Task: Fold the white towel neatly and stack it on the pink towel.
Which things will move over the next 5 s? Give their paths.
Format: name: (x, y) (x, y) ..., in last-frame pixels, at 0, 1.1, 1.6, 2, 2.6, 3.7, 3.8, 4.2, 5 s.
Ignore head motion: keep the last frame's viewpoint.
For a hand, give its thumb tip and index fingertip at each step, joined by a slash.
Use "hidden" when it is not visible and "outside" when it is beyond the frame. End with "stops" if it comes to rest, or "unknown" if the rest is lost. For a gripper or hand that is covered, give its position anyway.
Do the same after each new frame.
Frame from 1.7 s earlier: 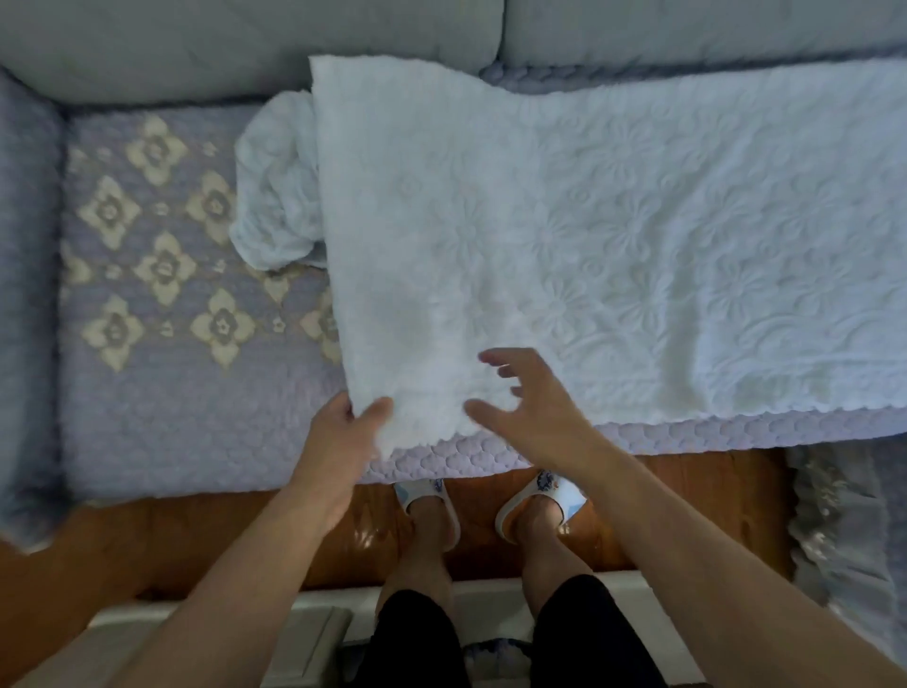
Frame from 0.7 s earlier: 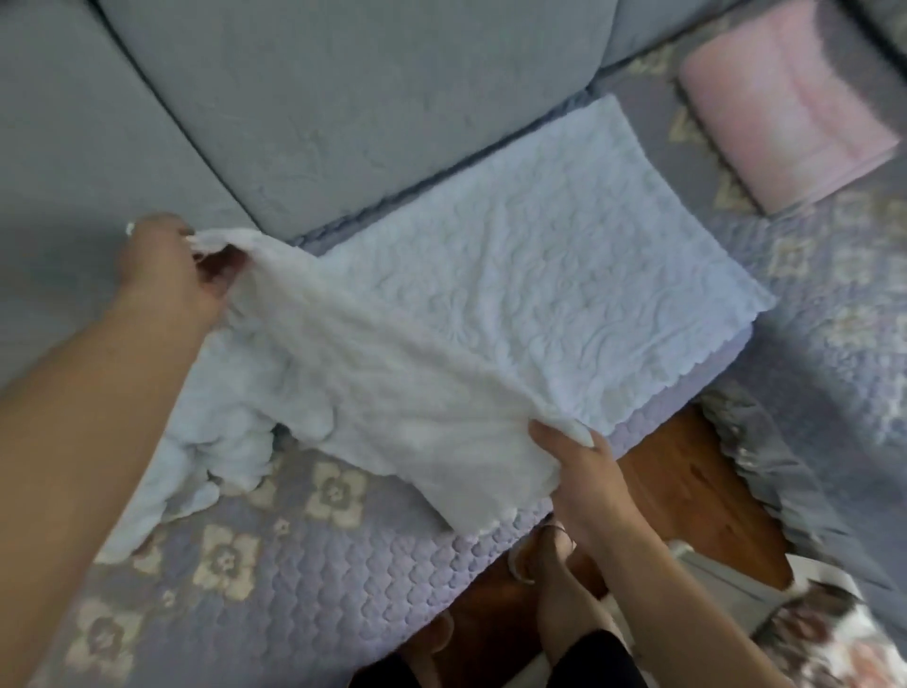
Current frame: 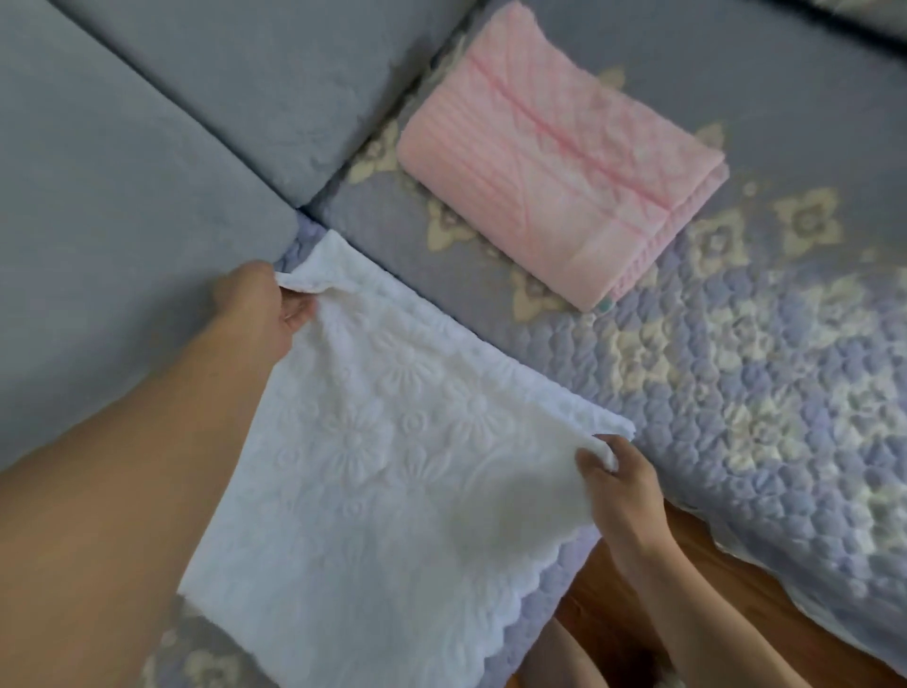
thick white embossed towel: (404, 475) (399, 445) (397, 458) (395, 505) hidden hidden hidden hidden hidden
left hand: (273, 271)/(291, 267) (338, 571)/(291, 585) (393, 687)/(390, 660) outside unknown
right hand: (584, 448)/(575, 443) (598, 427)/(612, 436) (562, 433)/(583, 445) (590, 506)/(607, 484) unknown

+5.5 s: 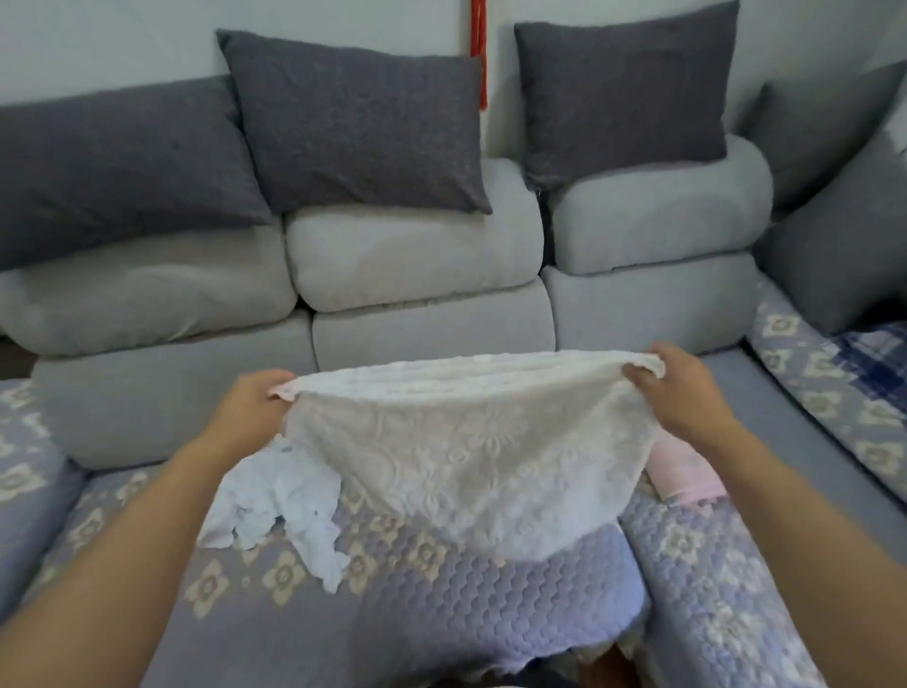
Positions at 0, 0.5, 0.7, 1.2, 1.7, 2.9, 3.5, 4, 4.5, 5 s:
thick white embossed towel: (482, 447) (469, 467) (455, 345) (477, 533) (476, 515) (469, 505) (469, 505) (460, 501) (488, 452) (522, 471)
left hand: (291, 411)/(297, 411) (285, 344)/(300, 336) (271, 330)/(288, 318) (363, 657)/(381, 641) (365, 557)/(371, 553) (455, 504)/(442, 481) (405, 496)/(388, 482) (386, 498)/(367, 503) (489, 443)/(470, 427) (515, 481)/(503, 462)
right hand: (630, 369)/(641, 374) (613, 312)/(628, 322) (620, 312)/(637, 303) (636, 591)/(620, 580) (571, 498)/(575, 495) (482, 452)/(488, 435) (448, 461)/(451, 445) (453, 489)/(458, 476) (501, 421)/(491, 434) (544, 456)/(545, 441)

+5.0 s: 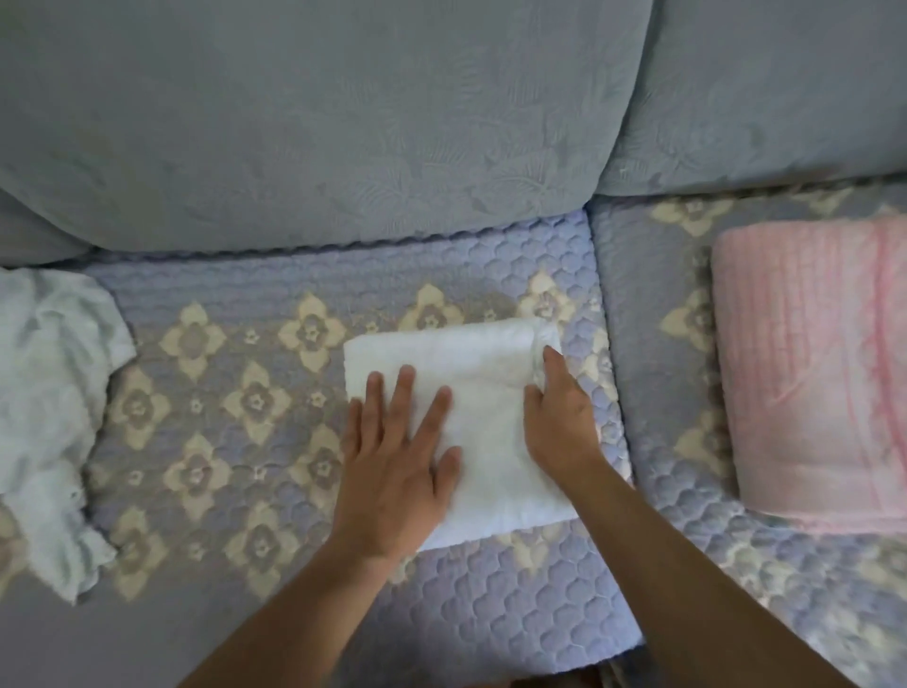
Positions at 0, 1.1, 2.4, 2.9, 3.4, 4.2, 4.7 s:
thick white embossed towel: (475, 426) (465, 430) outside (859, 344) stops
thin white floral cloth: (50, 390) (50, 390) (50, 390) (50, 390) (50, 390) (50, 390) outside
left hand: (452, 450)/(439, 395) (405, 420)/(372, 406) (893, 349)/(858, 269) (860, 371)/(855, 302) (847, 417)/(827, 362) outside outside
right hand: (534, 388)/(545, 348) (508, 378)/(557, 375) outside outside outside (14, 580)/(59, 566) outside

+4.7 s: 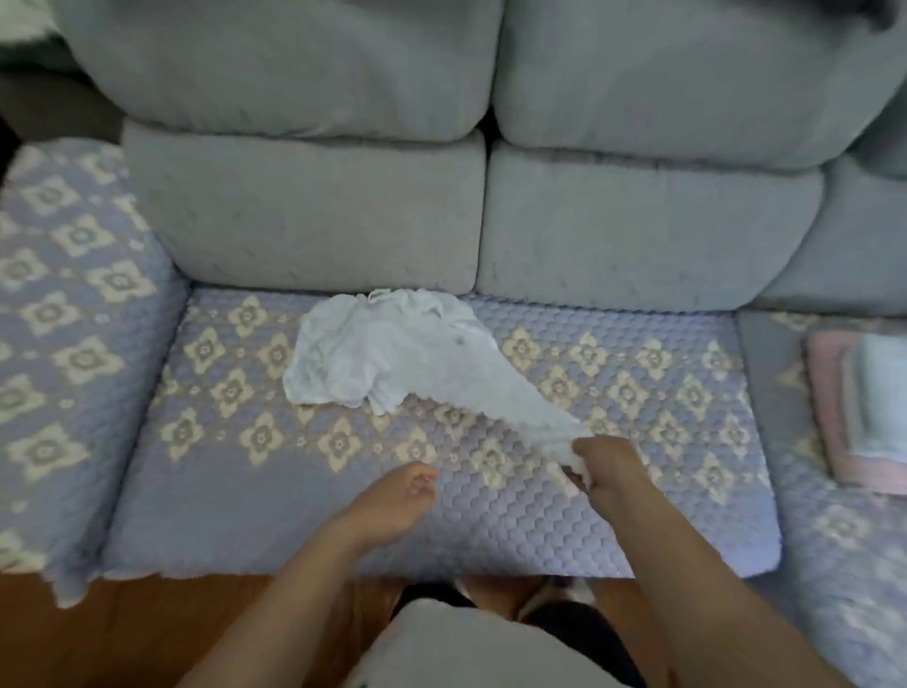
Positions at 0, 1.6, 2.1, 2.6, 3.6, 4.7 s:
thin white floral cloth: (411, 355) (713, 352) (581, 504) (729, 426) (789, 134) (622, 281)
left hand: (437, 490)/(442, 475) (438, 395)/(443, 392) (366, 630)/(367, 598) outside unknown
right hand: (580, 451)/(572, 449) outside unknown

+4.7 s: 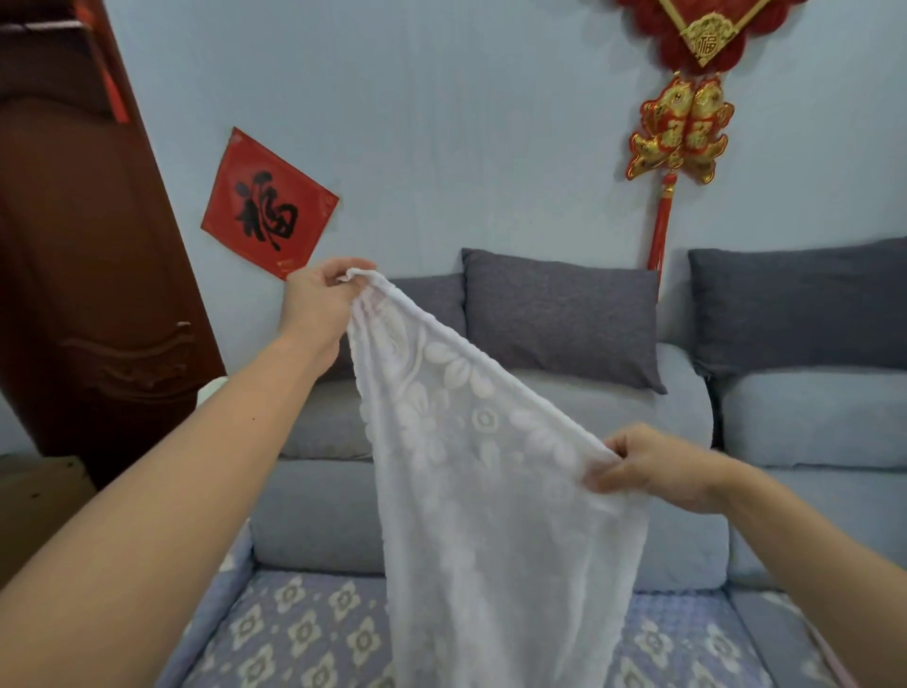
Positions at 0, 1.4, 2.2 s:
thin white floral cloth: (496, 525) (540, 605) (787, 370)
left hand: (364, 288)/(373, 273) (391, 444)/(387, 460) (557, 156)/(549, 145)
right hand: (585, 485)/(588, 492) (769, 575)/(710, 558) outside

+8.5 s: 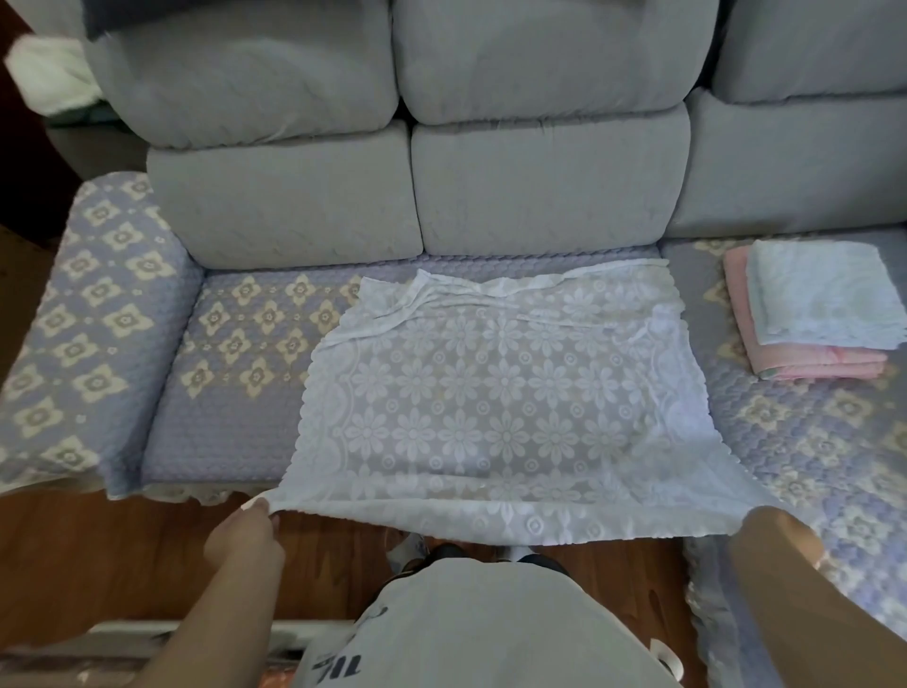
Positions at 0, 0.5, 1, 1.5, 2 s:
thin white floral cloth: (510, 404) (503, 368) (487, 361) (489, 355) (511, 339)
left hand: (270, 495)/(260, 500) (426, 462)/(422, 457) (457, 461)/(456, 448) (464, 441)/(464, 443) (459, 370)/(457, 361)

